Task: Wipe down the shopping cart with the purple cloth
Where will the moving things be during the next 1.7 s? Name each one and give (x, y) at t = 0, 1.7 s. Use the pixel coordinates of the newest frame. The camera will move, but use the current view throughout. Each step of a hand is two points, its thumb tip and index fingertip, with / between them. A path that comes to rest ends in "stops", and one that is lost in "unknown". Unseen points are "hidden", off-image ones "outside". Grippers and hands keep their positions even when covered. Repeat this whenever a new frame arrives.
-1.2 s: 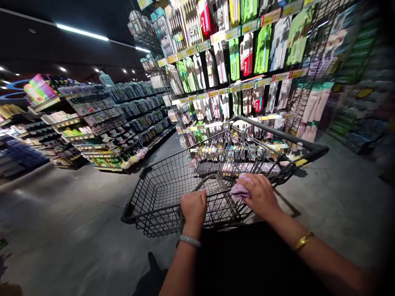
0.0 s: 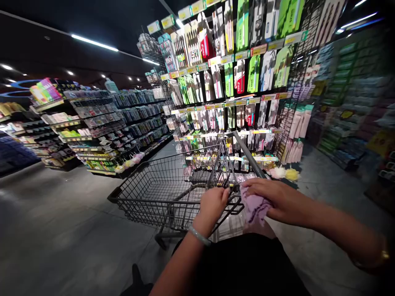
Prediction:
purple cloth: (254, 204) (221, 159)
black wire shopping cart: (191, 189) (189, 198)
left hand: (225, 188)/(223, 198) (219, 213)/(222, 197)
right hand: (268, 204)/(246, 196) (226, 156)/(219, 158)

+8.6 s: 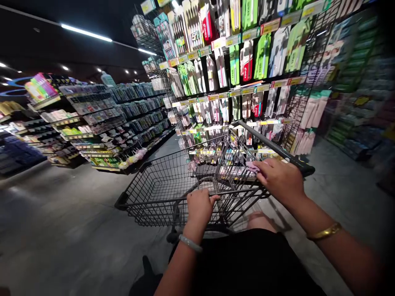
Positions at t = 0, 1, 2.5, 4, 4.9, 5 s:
purple cloth: (254, 168) (224, 194) (235, 192) (298, 185) (258, 203) (250, 210)
black wire shopping cart: (201, 181) (216, 183) (216, 186) (199, 182) (203, 194) (201, 193)
left hand: (218, 194)/(208, 197) (191, 196)/(187, 211) (223, 195)/(220, 201) (231, 199)/(232, 203) (195, 210)/(196, 223) (188, 209)/(188, 223)
right hand: (259, 170)/(255, 163) (234, 193)/(226, 190) (238, 193)/(233, 186) (317, 191)/(304, 187) (258, 193)/(256, 188) (258, 229)/(244, 195)

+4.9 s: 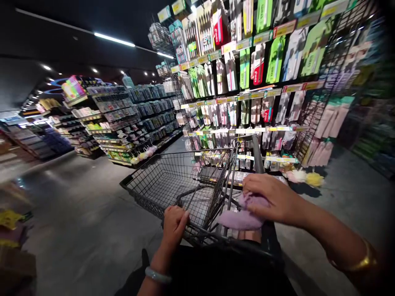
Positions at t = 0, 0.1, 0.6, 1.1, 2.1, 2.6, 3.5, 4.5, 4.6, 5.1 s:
purple cloth: (246, 214) (235, 221) (198, 222) (195, 229) (137, 273) (204, 204) (158, 268) outside outside (181, 295)
black wire shopping cart: (194, 197) (193, 196) (183, 199) (177, 200) (154, 213) (156, 208) (157, 213) (151, 220) (151, 220) (142, 222)
left hand: (187, 212)/(187, 225) (181, 210)/(180, 224) (187, 279)/(187, 245) (168, 275)/(172, 262) (133, 273)/(137, 284) (128, 275)/(127, 294) outside (154, 285)/(160, 254) (146, 286)/(146, 248) outside/(121, 272)
right hand: (247, 204)/(247, 198) (240, 241)/(233, 204) (223, 228)/(211, 221) (198, 228)/(196, 230) (146, 275)/(139, 273) (207, 197)/(208, 197) (177, 264)/(170, 274) unknown

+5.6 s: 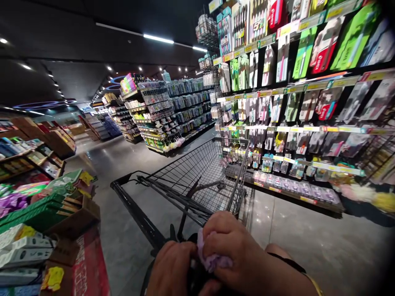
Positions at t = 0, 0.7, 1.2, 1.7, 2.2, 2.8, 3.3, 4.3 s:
purple cloth: (210, 253) (207, 204) (197, 221) (209, 210) (207, 209) (241, 203) (209, 192) (224, 194)
black wire shopping cart: (194, 187) (193, 188) (206, 194) (223, 192) (237, 194) (227, 191) (232, 182) (241, 183)
left hand: (216, 279)/(200, 252) (151, 254)/(156, 228) (138, 238)/(133, 245) (141, 210)/(137, 222) (146, 197)/(145, 201) (207, 195)/(203, 202) (206, 189)/(203, 195) (206, 184)/(203, 191)
right hand: (213, 256)/(206, 258) (211, 203)/(212, 202) (203, 220)/(203, 218) (218, 208)/(216, 208) (215, 213)/(210, 207) (247, 203)/(244, 202) (209, 188)/(208, 183) (229, 192)/(227, 190)

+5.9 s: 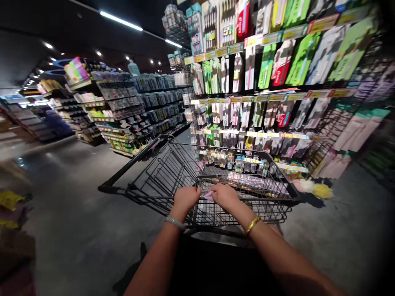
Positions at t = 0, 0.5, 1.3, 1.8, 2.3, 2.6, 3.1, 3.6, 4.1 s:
purple cloth: (209, 196) (203, 197) (229, 201) (242, 195) (236, 195) (232, 195) (250, 193) (226, 197) (241, 224)
black wire shopping cart: (207, 183) (212, 186) (199, 188) (196, 188) (197, 187) (196, 184) (194, 183) (194, 182) (190, 185)
left hand: (200, 188)/(195, 195) (197, 195)/(198, 199) (198, 196)/(198, 202) (198, 193)/(195, 198) (199, 189)/(194, 199) (195, 188)/(189, 197) (191, 186)/(185, 197) (220, 189)/(217, 188) (215, 202)/(205, 211)
right hand: (217, 193)/(211, 193) (207, 196)/(208, 201) (217, 206)/(222, 205) (237, 204)/(241, 204) (251, 200)/(257, 198) (235, 196)/(235, 196) (246, 190)/(247, 193) (227, 203)/(228, 204) (237, 219)/(239, 223)

